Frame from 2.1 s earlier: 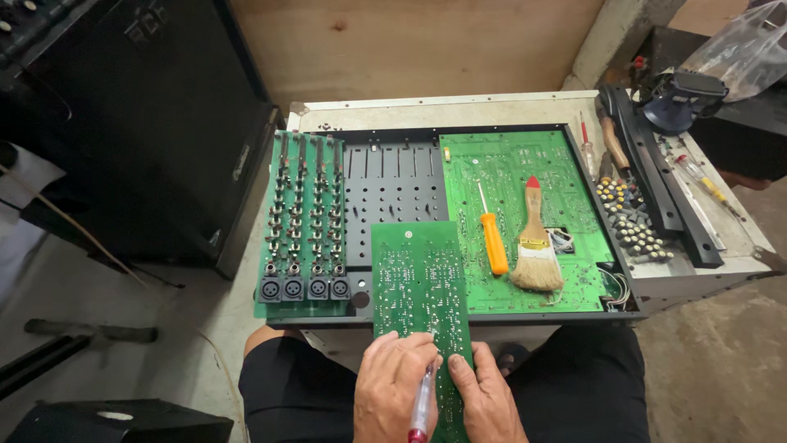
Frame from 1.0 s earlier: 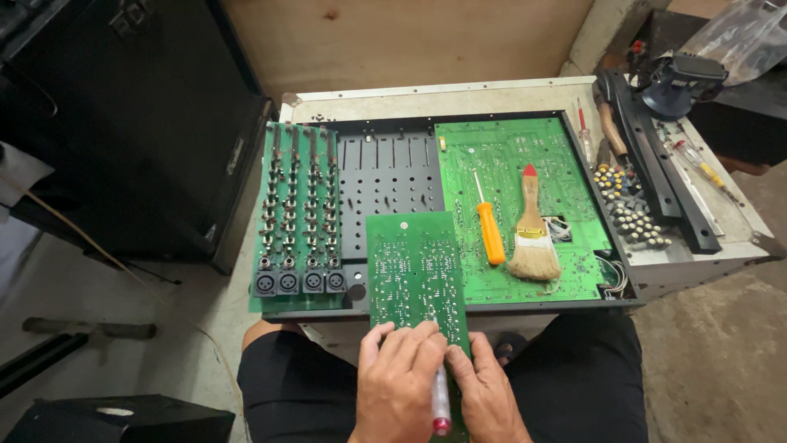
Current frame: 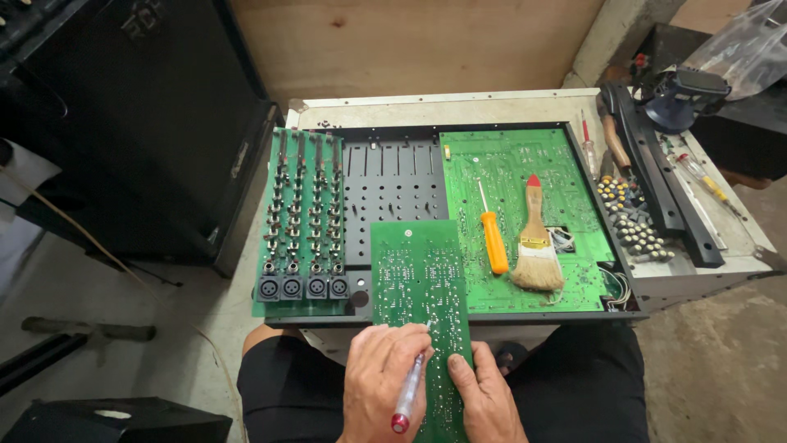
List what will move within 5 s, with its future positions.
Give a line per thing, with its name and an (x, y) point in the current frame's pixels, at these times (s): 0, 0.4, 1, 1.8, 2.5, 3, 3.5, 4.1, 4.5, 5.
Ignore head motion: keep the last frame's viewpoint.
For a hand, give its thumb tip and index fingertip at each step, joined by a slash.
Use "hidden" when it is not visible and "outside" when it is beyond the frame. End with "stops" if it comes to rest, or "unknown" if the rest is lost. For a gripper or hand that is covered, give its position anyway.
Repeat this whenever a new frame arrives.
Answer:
clear tester screwdriver with red cap: (411, 385) (428, 385) (429, 390) (432, 390) (404, 373) (405, 377) (405, 379) (446, 394) (445, 375) (432, 376)
left hand: (428, 353)/(424, 338) (429, 371)/(431, 340) (434, 372)/(434, 342) (435, 369)/(434, 336) (431, 345)/(422, 335) (429, 348)/(422, 338) (428, 349)/(422, 339) (447, 375)/(449, 343) (444, 367)/(443, 343) (439, 361)/(435, 343)
right hand: (455, 356)/(450, 350) (454, 357)/(450, 349) (453, 358)/(450, 350) (454, 356)/(451, 349) (453, 364)/(478, 337) unknown

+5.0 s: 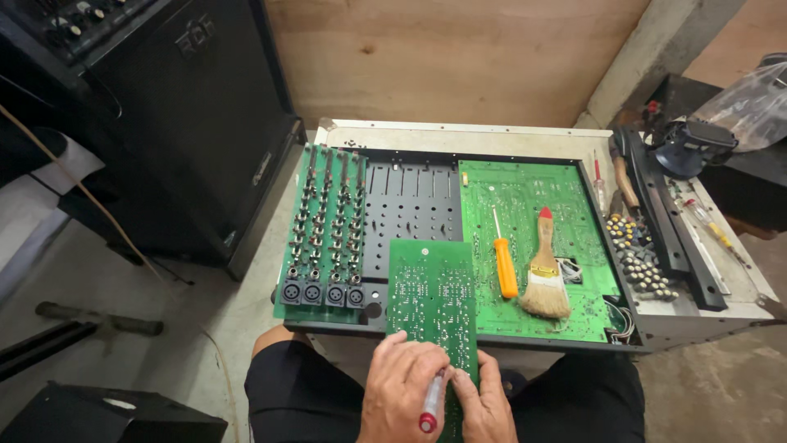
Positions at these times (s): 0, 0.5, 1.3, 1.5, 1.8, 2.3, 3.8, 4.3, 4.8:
clear tester screwdriver with red cap: (435, 391) (393, 369) (351, 396) (351, 401) (352, 399) (351, 413) outside (393, 418) (391, 435)
left hand: (443, 377)/(441, 358) (434, 356)/(426, 351) (392, 372)/(382, 361) (391, 375)/(382, 364) (392, 376)/(383, 365) (393, 396)/(384, 388) (419, 418)/(424, 391) (416, 378)/(409, 364) (426, 398)/(415, 386)
right hand: (460, 372)/(465, 349) (463, 371)/(466, 350) (472, 372)/(470, 353) (473, 372)/(472, 354) (474, 372)/(473, 353) (474, 371)/(472, 352) (468, 373)/(468, 353) (465, 372)/(465, 351) (468, 425)/(458, 392)

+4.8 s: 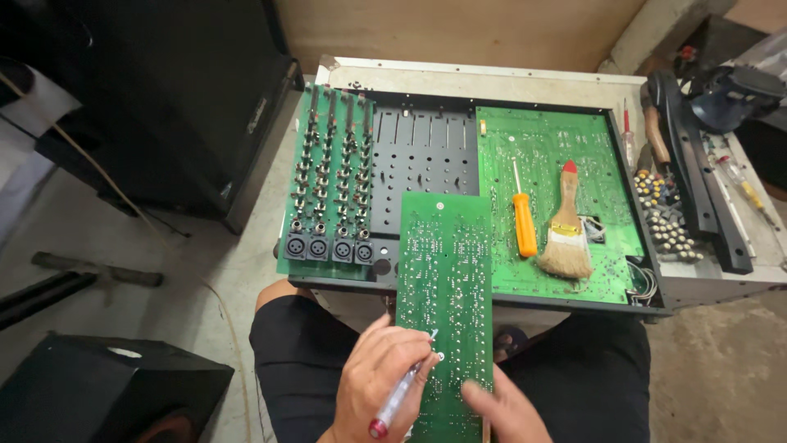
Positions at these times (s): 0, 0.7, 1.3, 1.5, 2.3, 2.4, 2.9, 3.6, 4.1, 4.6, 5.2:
long dark green circuit board: (444, 321) (452, 296) (458, 273) (459, 272) (462, 274) (461, 274) (462, 271) (459, 269) (462, 269) (449, 296) (450, 296)
clear tester screwdriver with red cap: (400, 391) (395, 367) (416, 326) (413, 322) (419, 327) (420, 327) (421, 323) (415, 318) (406, 344) (399, 363) (405, 352)
left hand: (435, 357)/(425, 345) (441, 334)/(426, 325) (443, 303)/(435, 297) (444, 303)/(435, 295) (449, 306)/(438, 299) (448, 305)/(437, 298) (448, 308)/(438, 301) (443, 302)/(434, 293) (450, 314)/(438, 303) (439, 339)/(427, 328) (436, 328)/(425, 321)
right hand: (471, 378)/(462, 348) (484, 372)/(472, 334) (480, 314)/(470, 292) (481, 313)/(473, 294) (495, 303)/(516, 279) (492, 299)/(511, 275) (494, 296)/(508, 274) (492, 296)/(504, 271) (492, 315)/(501, 283) (483, 339)/(489, 309) (488, 320)/(492, 293)

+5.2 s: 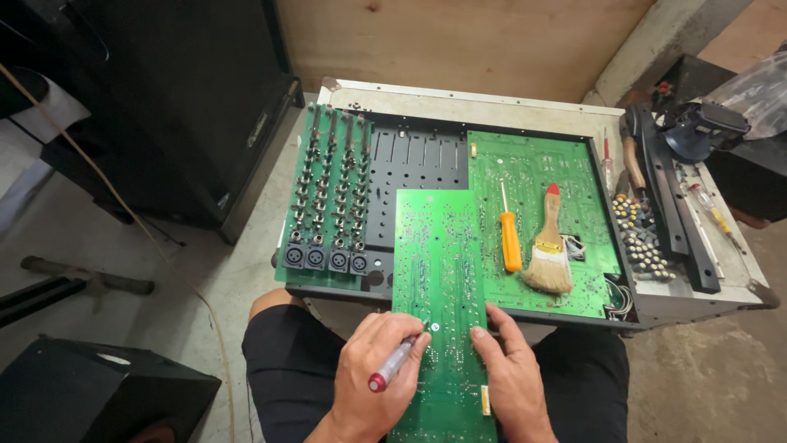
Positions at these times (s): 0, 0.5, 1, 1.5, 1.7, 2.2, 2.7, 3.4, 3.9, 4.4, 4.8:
clear tester screwdriver with red cap: (395, 359) (408, 381) (407, 383) (402, 390) (405, 389) (382, 355) (391, 393) (387, 388) (388, 382) (405, 396) (381, 383)
left hand: (425, 337)/(415, 329) (429, 344)/(422, 335) (420, 338)/(418, 329) (424, 349)/(416, 341) (427, 351)/(421, 341) (416, 319)/(404, 311) (420, 358)/(414, 348) (418, 354)/(410, 344) (418, 350)/(409, 343) (424, 355)/(416, 346) (416, 349)/(406, 341)

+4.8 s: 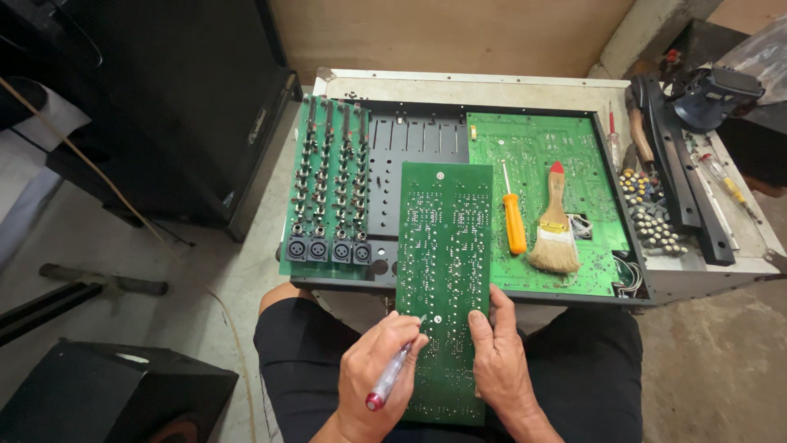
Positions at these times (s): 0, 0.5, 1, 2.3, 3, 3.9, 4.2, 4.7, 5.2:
clear tester screwdriver with red cap: (391, 370) (402, 380) (393, 372) (388, 371) (409, 386) (406, 388) (378, 357) (383, 371) (390, 386)
left hand: (424, 335)/(413, 328) (426, 346)/(419, 336) (420, 329)/(409, 319) (419, 342)/(411, 332) (431, 348)/(421, 341) (427, 350)/(423, 341) (415, 326)/(402, 318) (421, 343)/(409, 333) (423, 352)/(414, 346)

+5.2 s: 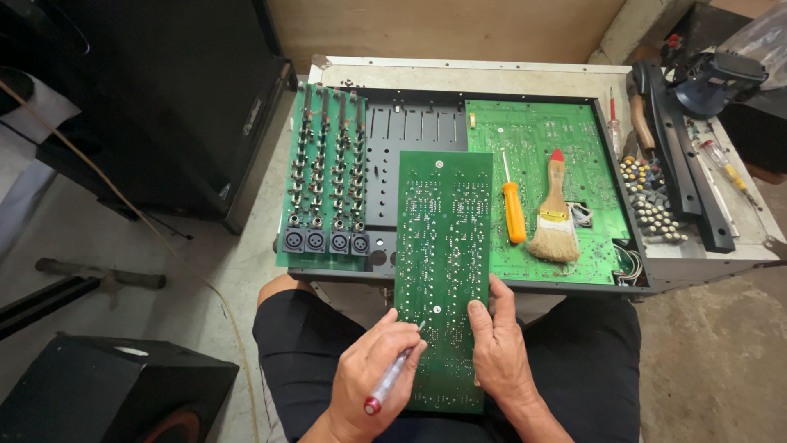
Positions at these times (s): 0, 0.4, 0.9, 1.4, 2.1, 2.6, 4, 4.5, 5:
clear tester screwdriver with red cap: (390, 377) (409, 386) (391, 384) (406, 383) (370, 356) (374, 363) (388, 384) (390, 385) (382, 378)
left hand: (422, 343)/(414, 337) (428, 349)/(423, 340) (421, 343)/(412, 337) (421, 360)/(420, 348) (412, 333)/(402, 324) (414, 340)/(407, 332) (425, 348)/(416, 344) (425, 346)/(415, 344) (423, 342)/(408, 336)

